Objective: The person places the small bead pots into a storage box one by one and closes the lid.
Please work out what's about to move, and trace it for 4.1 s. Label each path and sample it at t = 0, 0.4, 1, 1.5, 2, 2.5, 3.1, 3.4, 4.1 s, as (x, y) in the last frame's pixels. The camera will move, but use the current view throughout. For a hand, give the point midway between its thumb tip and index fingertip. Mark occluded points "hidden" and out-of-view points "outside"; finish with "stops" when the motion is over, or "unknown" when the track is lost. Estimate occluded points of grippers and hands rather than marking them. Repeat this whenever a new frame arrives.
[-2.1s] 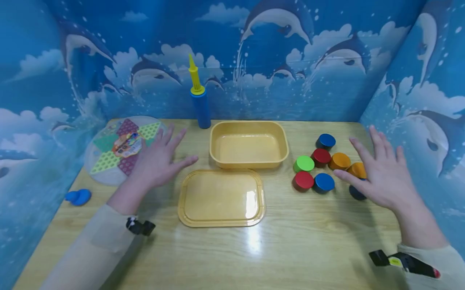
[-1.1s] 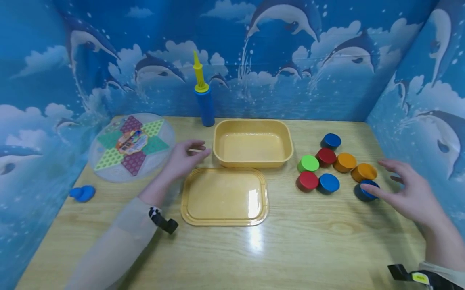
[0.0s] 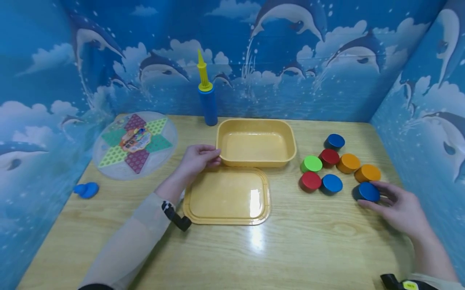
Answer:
blue-lidded bead pot: (366, 193) (369, 189) (351, 163) (318, 148) (289, 135) (260, 131) (237, 135) (233, 137) (229, 136)
right hand: (364, 192) (367, 187) (349, 162) (316, 145) (287, 134) (257, 130) (234, 135) (230, 137) (227, 136)

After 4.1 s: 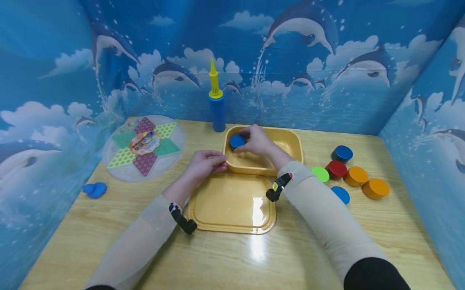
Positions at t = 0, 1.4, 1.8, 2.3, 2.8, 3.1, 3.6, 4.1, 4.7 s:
blue-lidded bead pot: (341, 195) (341, 195) (341, 195) (341, 195) (341, 195) (341, 197) (345, 195) (338, 182) (320, 163)
right hand: (235, 142) (289, 142) (315, 154) (334, 176) (336, 192) (336, 194) (341, 192) (334, 179) (315, 161)

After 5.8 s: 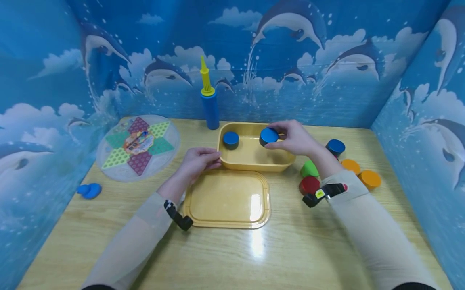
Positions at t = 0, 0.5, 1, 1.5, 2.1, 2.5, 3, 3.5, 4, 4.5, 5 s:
blue-lidded bead pot: (269, 137) (255, 137) (247, 140) stops
right hand: (266, 136) (252, 136) (244, 140) (243, 140) (257, 137) (280, 141) (310, 156) (322, 176) (314, 186) (310, 187) (314, 187)

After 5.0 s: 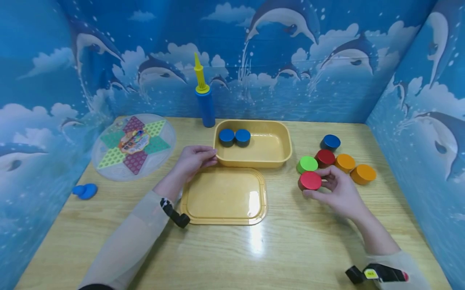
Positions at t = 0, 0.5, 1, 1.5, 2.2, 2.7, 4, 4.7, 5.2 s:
red-lidded bead pot: (310, 182) (309, 165) (297, 149) (282, 135) (265, 135) (258, 138) stops
right hand: (310, 183) (307, 165) (295, 148) (279, 133) (262, 135) (256, 138) (284, 136) (325, 145) (349, 156)

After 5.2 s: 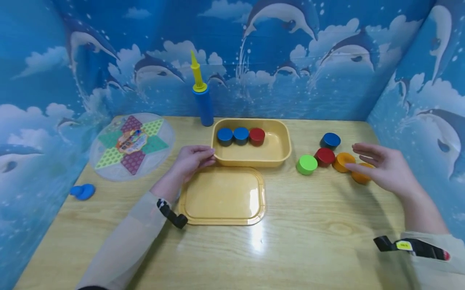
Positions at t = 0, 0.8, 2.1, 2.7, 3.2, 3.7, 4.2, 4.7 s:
orange-lidded bead pot: (362, 175) (364, 172) (340, 143) (301, 134) (280, 132) (275, 139) (272, 138) (272, 136)
right hand: (349, 155) (361, 164) (335, 138) (297, 132) (277, 131) (270, 139) (268, 139) (268, 135)

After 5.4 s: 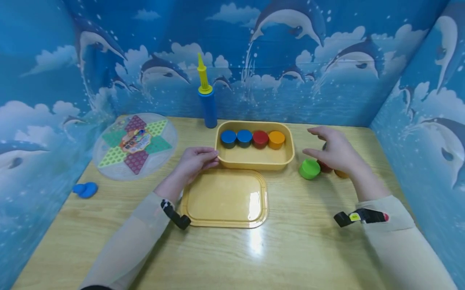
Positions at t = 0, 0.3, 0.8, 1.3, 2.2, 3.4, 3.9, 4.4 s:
orange-lidded bead pot: (341, 174) (341, 174) (341, 174) (353, 167) (338, 150) (267, 145) (246, 144) (232, 151)
right hand: (305, 139) (325, 146) (343, 160) (346, 163) (334, 145) (267, 143) (246, 143) (232, 150)

